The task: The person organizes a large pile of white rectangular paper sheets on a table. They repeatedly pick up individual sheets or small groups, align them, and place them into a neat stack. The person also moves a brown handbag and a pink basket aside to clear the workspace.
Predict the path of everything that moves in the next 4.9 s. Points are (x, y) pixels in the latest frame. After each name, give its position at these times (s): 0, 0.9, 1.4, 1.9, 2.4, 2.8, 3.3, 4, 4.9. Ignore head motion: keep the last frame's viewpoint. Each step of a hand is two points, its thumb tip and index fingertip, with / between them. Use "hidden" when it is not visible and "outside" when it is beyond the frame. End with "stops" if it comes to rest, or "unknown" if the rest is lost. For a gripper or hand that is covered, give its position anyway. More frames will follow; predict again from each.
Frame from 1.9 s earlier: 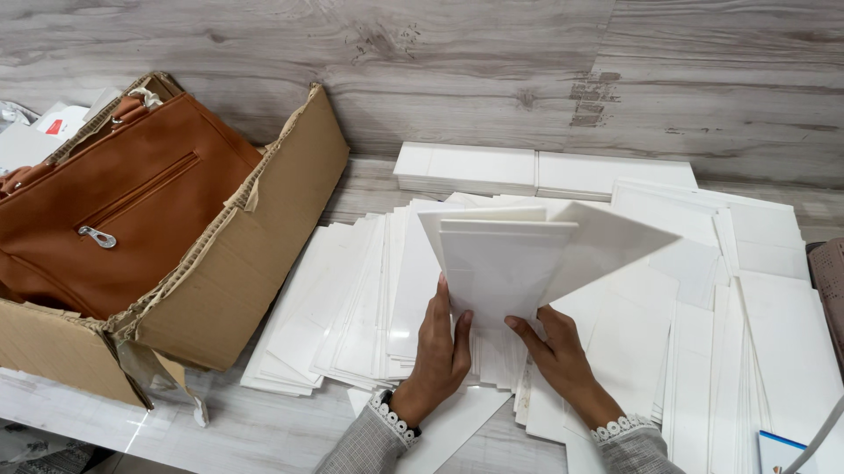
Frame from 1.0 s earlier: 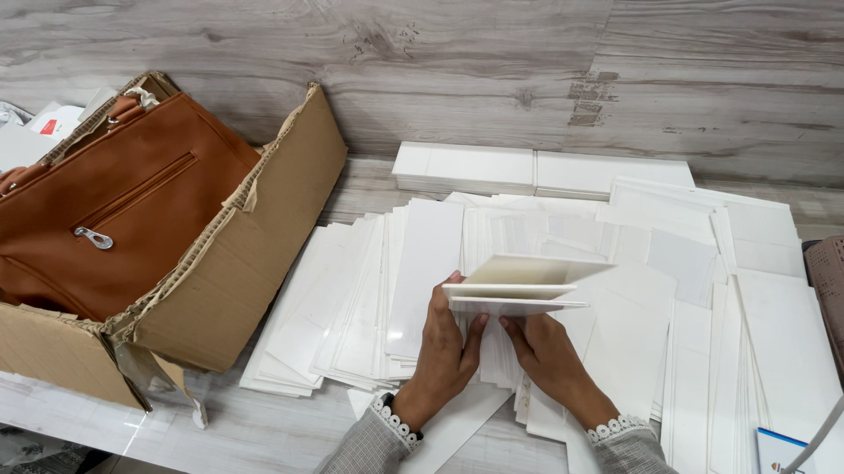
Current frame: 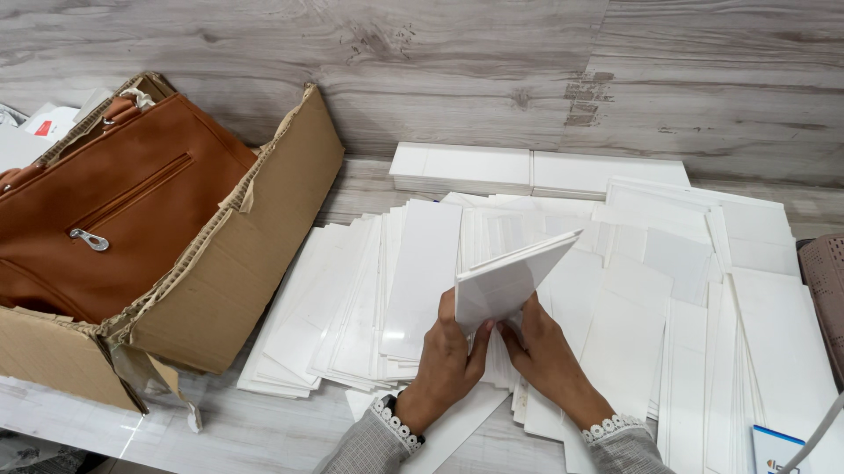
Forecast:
bundle of white sheets: (504, 283) (492, 258) (494, 264) (508, 232) (558, 236) (540, 224) (488, 156) (458, 161) (467, 161)
left hand: (488, 321)/(457, 286) (479, 318)/(460, 282) (474, 318)/(462, 294) (483, 311)/(470, 292) (525, 286)/(475, 238) (555, 264)/(505, 222) (472, 187)/(488, 127) (437, 164)/(450, 152) (423, 186)/(394, 151)
right hand: (505, 330)/(519, 272) (501, 324)/(515, 302) (508, 317)/(514, 297) (506, 320)/(504, 288) (520, 305)/(519, 279) (515, 312)/(520, 290) (528, 304)/(517, 292) (519, 300)/(508, 293) (516, 301)/(504, 296)

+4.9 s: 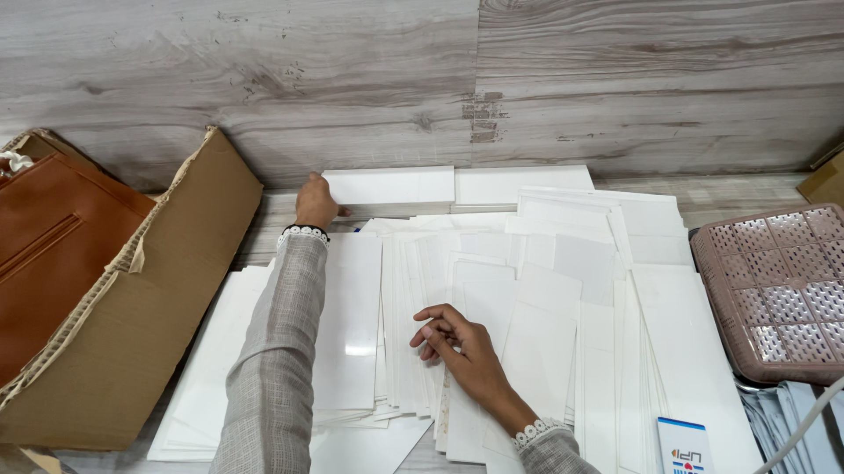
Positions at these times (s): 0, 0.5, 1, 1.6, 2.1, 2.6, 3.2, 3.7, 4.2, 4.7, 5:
bundle of white sheets: (347, 319) (347, 319) (347, 319) (343, 319) (337, 322) (331, 326) (325, 306) (398, 322) (430, 293) (428, 292) (403, 292)
left hand: (350, 215)/(316, 183) (394, 323)/(330, 284) (377, 306)/(331, 282) (383, 321)/(330, 291) (376, 322)/(324, 291) (374, 331)/(329, 294) (369, 314)/(327, 285) (428, 350)/(409, 320) (397, 314)/(336, 276) (360, 302)/(352, 291) (336, 297)/(326, 291)
right hand: (425, 328)/(416, 324) (424, 328)/(415, 322) (426, 334)/(418, 327) (425, 334)/(420, 328) (427, 334)/(422, 326) (427, 335)/(422, 327) (424, 333)/(420, 326) (429, 338)/(430, 335) (463, 309)/(462, 320) (458, 310)/(458, 320) (474, 300)/(481, 290)

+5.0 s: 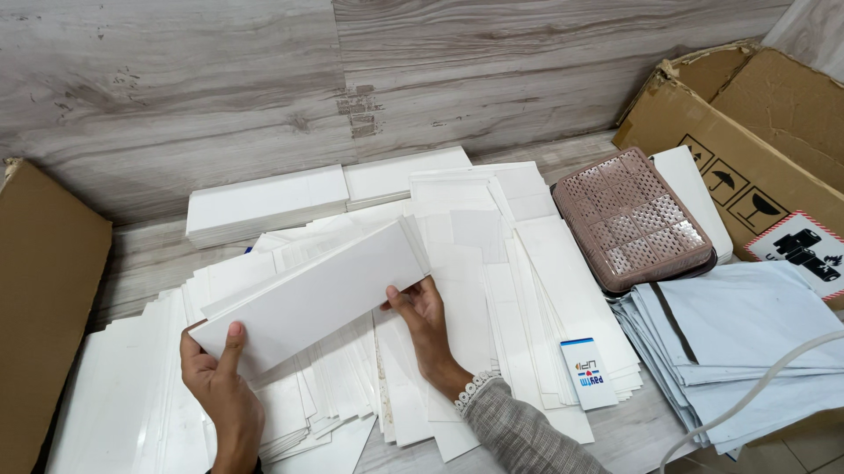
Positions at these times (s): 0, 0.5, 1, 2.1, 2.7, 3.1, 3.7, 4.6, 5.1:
bundle of white sheets: (314, 299) (331, 312) (342, 310) (343, 310) (332, 311) (337, 298) (376, 289) (375, 291) (373, 280)
left hand: (237, 323)/(223, 320) (268, 329)/(245, 330) (279, 325)/(259, 317) (274, 333)/(250, 329) (261, 323)/(241, 318) (260, 323)/(250, 326) (350, 336)/(290, 298) (375, 348)/(322, 301) (373, 344)/(331, 271)
right hand: (387, 289)/(392, 279) (408, 287)/(429, 261) (414, 291)/(437, 265) (415, 297)/(435, 274) (404, 295)/(418, 265) (392, 294)/(390, 297) (406, 284)/(402, 301) (391, 298)/(389, 307) (388, 292)/(387, 300)

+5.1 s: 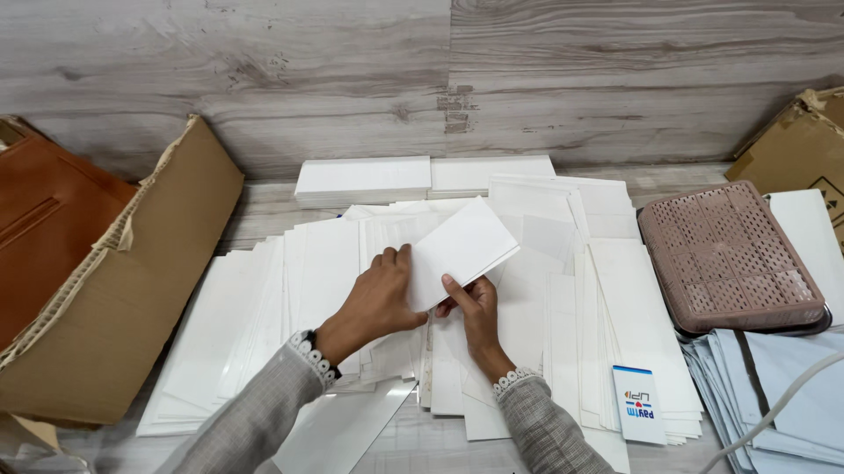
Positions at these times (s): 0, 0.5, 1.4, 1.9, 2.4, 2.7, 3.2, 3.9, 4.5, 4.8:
bundle of white sheets: (435, 263) (384, 177) (369, 176) stops
bundle of white sheets: hidden hidden hidden (317, 296) (317, 296) (318, 305) (330, 289) (414, 280) (416, 266) (413, 278)
left hand: (424, 320)/(401, 248) (368, 201)/(375, 150) (353, 184)/(357, 185) (370, 245)/(346, 217) (351, 278)/(306, 263) (350, 290)/(310, 268) (362, 289)/(331, 258) (428, 314)/(385, 266) (360, 274)/(343, 272) (354, 279)/(338, 275)
right hand: (446, 277)/(445, 285) (445, 275)/(437, 271) (443, 273)/(431, 275) (443, 273)/(431, 276) (442, 275)/(430, 279) (444, 277)/(434, 279) (440, 278)/(432, 279) (463, 270)/(469, 263) (474, 271)/(500, 253) (466, 277)/(496, 256)

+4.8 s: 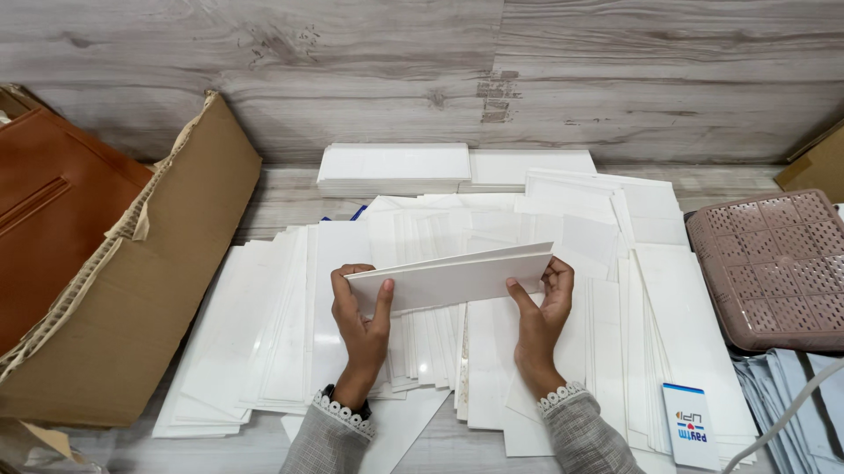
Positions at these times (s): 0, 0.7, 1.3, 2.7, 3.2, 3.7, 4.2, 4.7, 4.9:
bundle of white sheets: (451, 279) (443, 281) (444, 272) (421, 243) (392, 150) (397, 162) (388, 163) stops
left hand: (389, 278)/(371, 273) (382, 280)/(363, 272) (456, 315)/(439, 260) (403, 276)/(401, 209) (381, 175)/(390, 133) (438, 184)/(477, 164) (443, 182)/(449, 174) (389, 269)/(339, 245) (363, 270)/(308, 251)
right hand: (507, 280)/(540, 258) (497, 283)/(522, 266) (497, 283)/(517, 267) (494, 274)/(507, 263) (495, 273)/(503, 265) stops

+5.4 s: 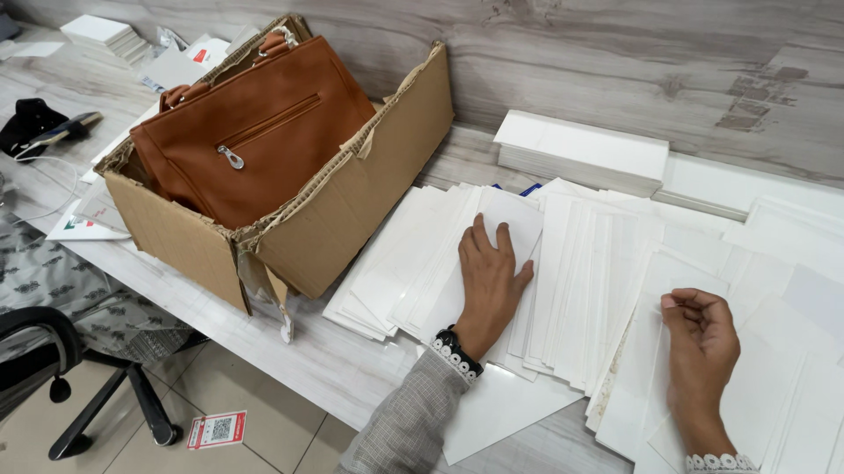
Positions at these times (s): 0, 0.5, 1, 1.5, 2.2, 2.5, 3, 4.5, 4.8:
thin bundle of white sheets: (485, 270) (490, 273) (569, 323) (624, 300) (646, 262) (644, 261) (642, 261) (638, 253) (631, 256)
thin bundle of white sheets: hidden hidden (489, 261) (489, 261) (489, 261) (489, 261) (489, 261) (534, 264) (516, 251)
left hand: (529, 266)/(499, 225) (534, 269)/(510, 225) (613, 357)/(635, 310) (609, 328)/(593, 260) (543, 281)/(538, 254) (544, 282)/(535, 252) (542, 277)/(526, 251) (522, 264)/(514, 254) (498, 247)/(489, 238)
right hand: (666, 300)/(674, 294) (657, 306)/(663, 302) (677, 299)/(677, 291) (704, 309)/(707, 298) (706, 309)/(697, 303) (701, 308)/(692, 306) (696, 308)/(686, 309) (680, 304)/(674, 300) (676, 304)/(678, 298)

